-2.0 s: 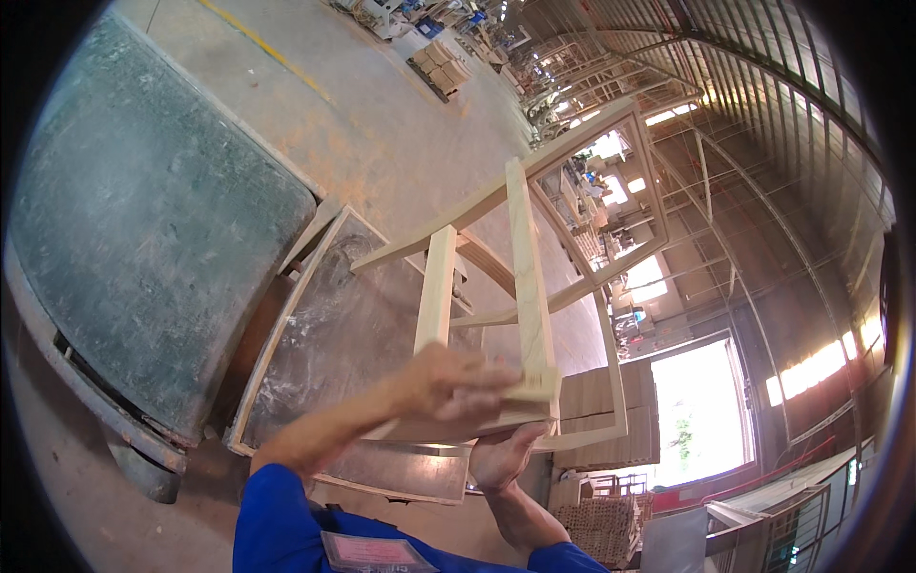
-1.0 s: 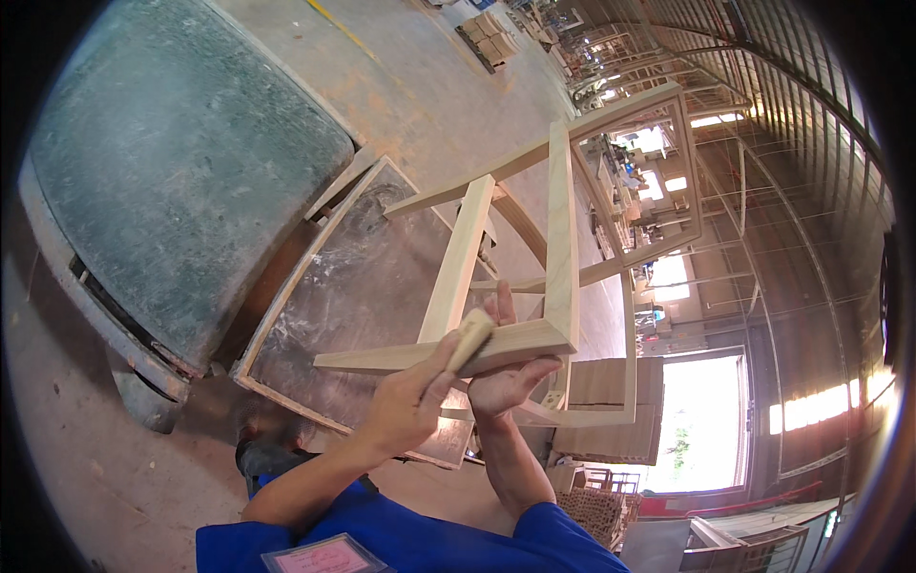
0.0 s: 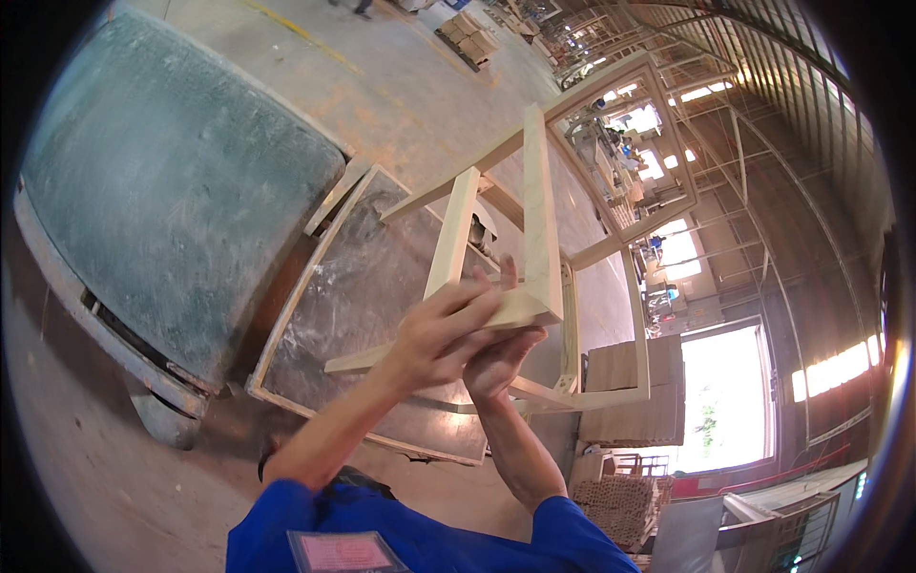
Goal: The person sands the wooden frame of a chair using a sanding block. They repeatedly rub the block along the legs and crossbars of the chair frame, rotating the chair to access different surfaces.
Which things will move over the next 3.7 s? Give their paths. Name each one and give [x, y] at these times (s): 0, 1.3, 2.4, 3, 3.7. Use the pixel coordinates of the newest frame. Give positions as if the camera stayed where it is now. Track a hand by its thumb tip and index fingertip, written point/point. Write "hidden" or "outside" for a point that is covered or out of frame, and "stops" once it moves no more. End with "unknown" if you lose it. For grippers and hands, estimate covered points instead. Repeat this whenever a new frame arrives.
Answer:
wooden armchair frame: [532, 244] [535, 252] [526, 241] [504, 240] [512, 246]
wooden-handled brush: [479, 312] [502, 319] [448, 348] [457, 358] [456, 354]
left hand: [491, 325]/[510, 286] [481, 333]/[520, 334] [441, 337]/[473, 335] [443, 386]/[471, 334] [448, 377]/[465, 323]
right hand: [544, 333]/[526, 267] [464, 309]/[435, 290] [455, 286]/[413, 307] [465, 388]/[466, 355] [469, 399]/[464, 364]

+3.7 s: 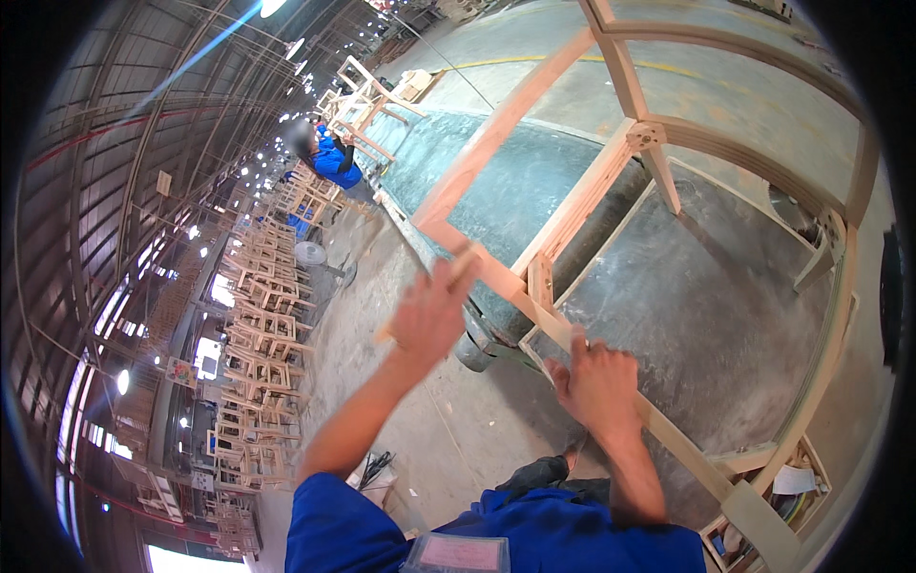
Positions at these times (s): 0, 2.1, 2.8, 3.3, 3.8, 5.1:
wooden armchair frame: [694, 193] [698, 191] [736, 195] [719, 178] [719, 178] [730, 197]
wooden-handled brush: [455, 272] [497, 130] [546, 28] [467, 370] [478, 341] [517, 339]
left hand: [444, 285]/[465, 251] [477, 144]/[513, 138] [535, 64]/[560, 8] [469, 376]/[460, 359] [479, 355]/[475, 331] [528, 347]/[530, 327]
right hand: [555, 365]/[583, 333] [540, 370]/[575, 339] [556, 350]/[589, 337] [454, 234]/[470, 178] [445, 258]/[447, 215] unknown

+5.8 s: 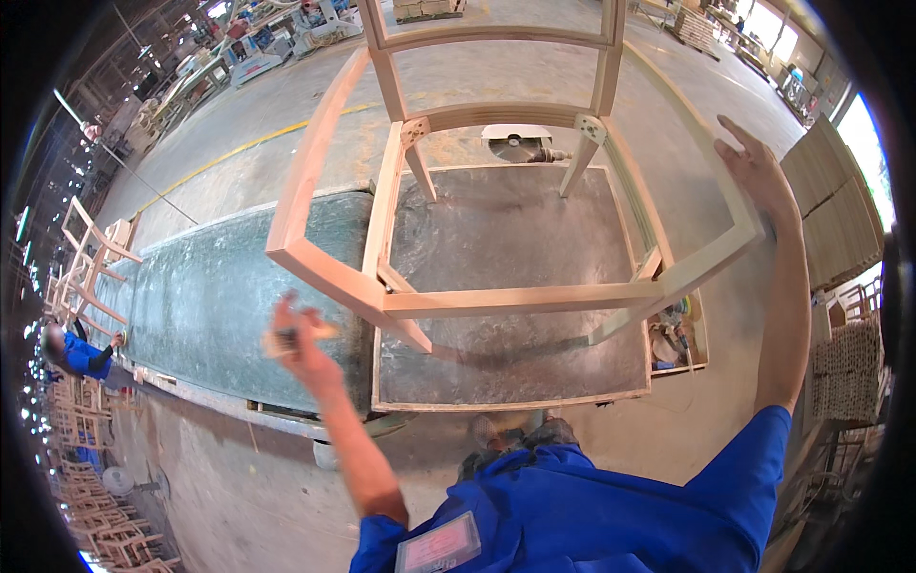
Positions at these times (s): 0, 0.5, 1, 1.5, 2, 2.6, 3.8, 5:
wooden-handled brush: [293, 338] [231, 239] [237, 219] [519, 374] [677, 364] hidden hidden [710, 335]
left hand: [304, 315]/[294, 296] [256, 237]/[266, 215] [268, 214]/[265, 203] [454, 417]/[460, 259] [633, 397]/[623, 349] [582, 382]/[562, 358] [714, 157]/[689, 144] [725, 234]/[699, 200]
right hand: [715, 142]/[716, 121] [700, 132]/[695, 124] [707, 134]/[697, 123] [745, 226]/[744, 184] [661, 389]/[659, 383] [668, 296]/[669, 284] [740, 203]/[724, 173] [730, 211]/[712, 203]

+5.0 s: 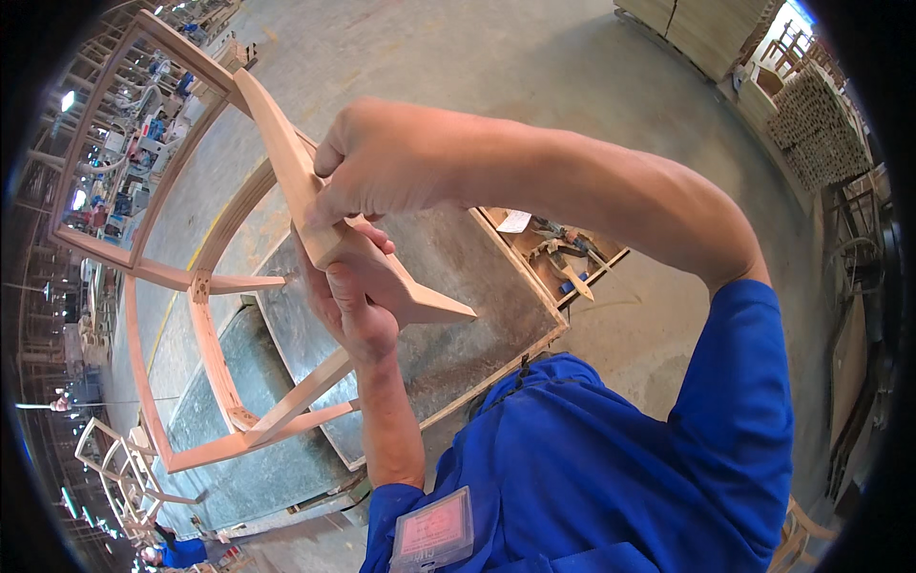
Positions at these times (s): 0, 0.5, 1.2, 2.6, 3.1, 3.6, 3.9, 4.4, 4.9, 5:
wooden armchair frame: [243, 236] [243, 249] [250, 217] [250, 213] [221, 235] [223, 226] [224, 222] [223, 229] [230, 219] [234, 209]
grey sandpaper piece: [556, 266] [556, 266] [556, 266] hidden [369, 151] [335, 143] [336, 176] [320, 165] [319, 171] [318, 116]
left hand: [326, 268]/[331, 208] [342, 279]/[332, 234] [335, 304]/[348, 263] [336, 293]/[337, 258] [337, 294]/[290, 266] [367, 281]/[306, 266] [384, 266]/[322, 258] [393, 264]/[325, 258] [396, 271]/[323, 268] [400, 266]/[330, 261]
right hand: [320, 222]/[331, 206] [445, 190]/[433, 181] [568, 258]/[573, 266] [544, 265]/[540, 257] [356, 203]/[352, 234] [318, 161]/[308, 177] [324, 190]/[324, 209] [327, 186]/[322, 198] [321, 194]/[324, 212] [316, 158]/[315, 175]

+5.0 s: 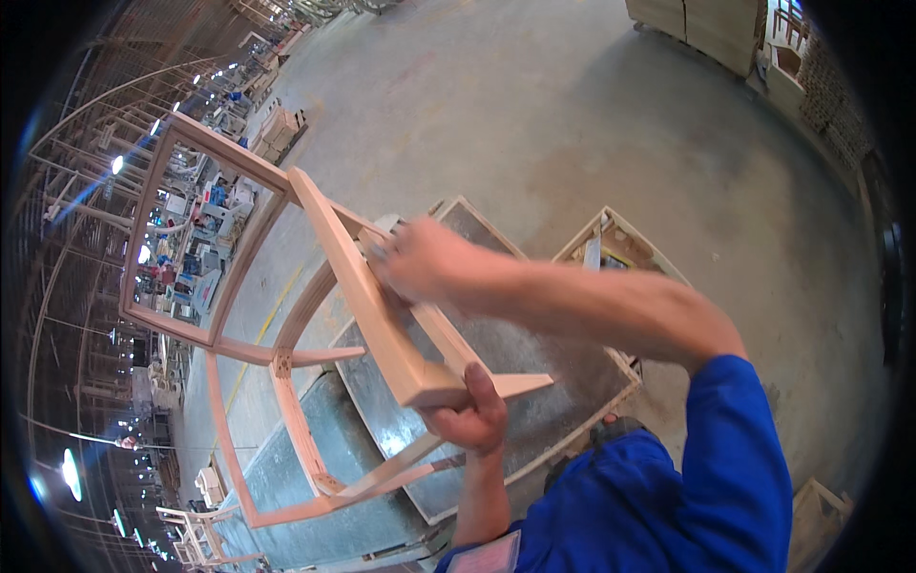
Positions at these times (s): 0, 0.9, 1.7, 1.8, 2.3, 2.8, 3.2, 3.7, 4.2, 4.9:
wooden armchair frame: [308, 308] [312, 312] [305, 316] [302, 324] [277, 364] [269, 404] [269, 404] [269, 404] [306, 365] [280, 375]
grey sandpaper piece: [375, 246] hidden [338, 237] [367, 282] [481, 330] [469, 245] [512, 271] [618, 301] [592, 285] [551, 318]
left hand: [473, 368]/[408, 366] [469, 358]/[414, 358] [459, 357]/[397, 365] [463, 363]/[400, 368] [490, 344]/[418, 340] [495, 337]/[424, 330] [485, 368]/[434, 342] [480, 409]/[455, 390] [265, 529]/[269, 504] [275, 529]/[281, 503]
right hand: [381, 274]/[382, 287] [364, 236]/[365, 250] [358, 264]/[351, 261] [400, 290]/[393, 287] [447, 318]/[427, 325] [448, 237]/[433, 241] [497, 315]/[483, 306] [606, 306]/[603, 300] [595, 277]/[591, 265] [519, 325]/[496, 308]

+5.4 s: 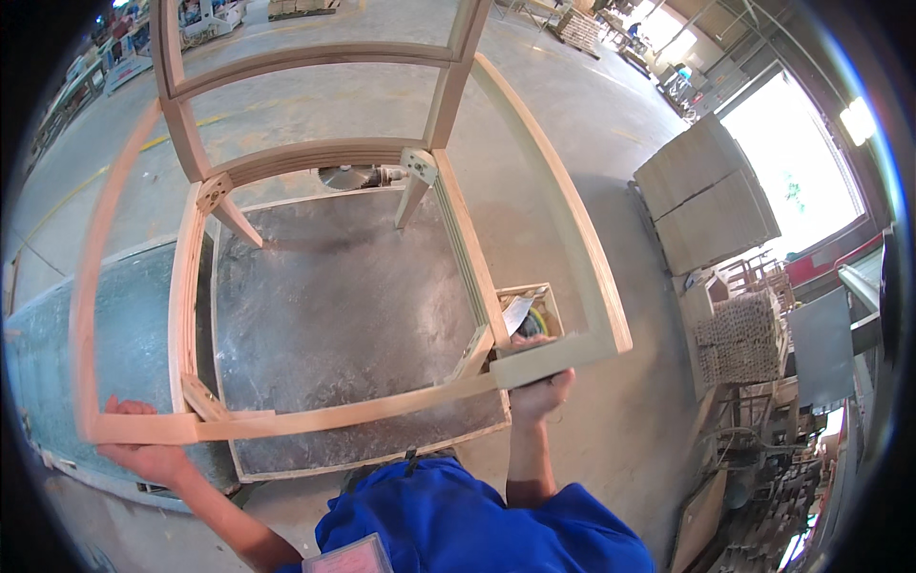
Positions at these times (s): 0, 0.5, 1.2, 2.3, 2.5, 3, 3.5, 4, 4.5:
wooden armchair frame: [322, 186] [333, 192] [345, 194] [342, 188] [328, 190] [326, 209] stops
grey sandpaper piece: [524, 345] [565, 347] [527, 367] [525, 377] [539, 376] [538, 389] hidden hidden hidden
left hand: [104, 439]/[116, 397] [104, 462]/[109, 422] [545, 384]/[538, 326] [571, 361]/[557, 321] [558, 351]/[530, 314] [537, 398]/[536, 374] [581, 363]/[604, 344] [686, 403]/[689, 387] [623, 404]/[614, 393]
right hand: [581, 356]/[555, 335] [606, 380]/[585, 345] [537, 370]/[528, 387] [539, 365]/[539, 382] [553, 366]/[549, 382] [677, 330]/[637, 262] [604, 236]/[560, 233] [622, 275]/[594, 264] [630, 311]/[617, 301]

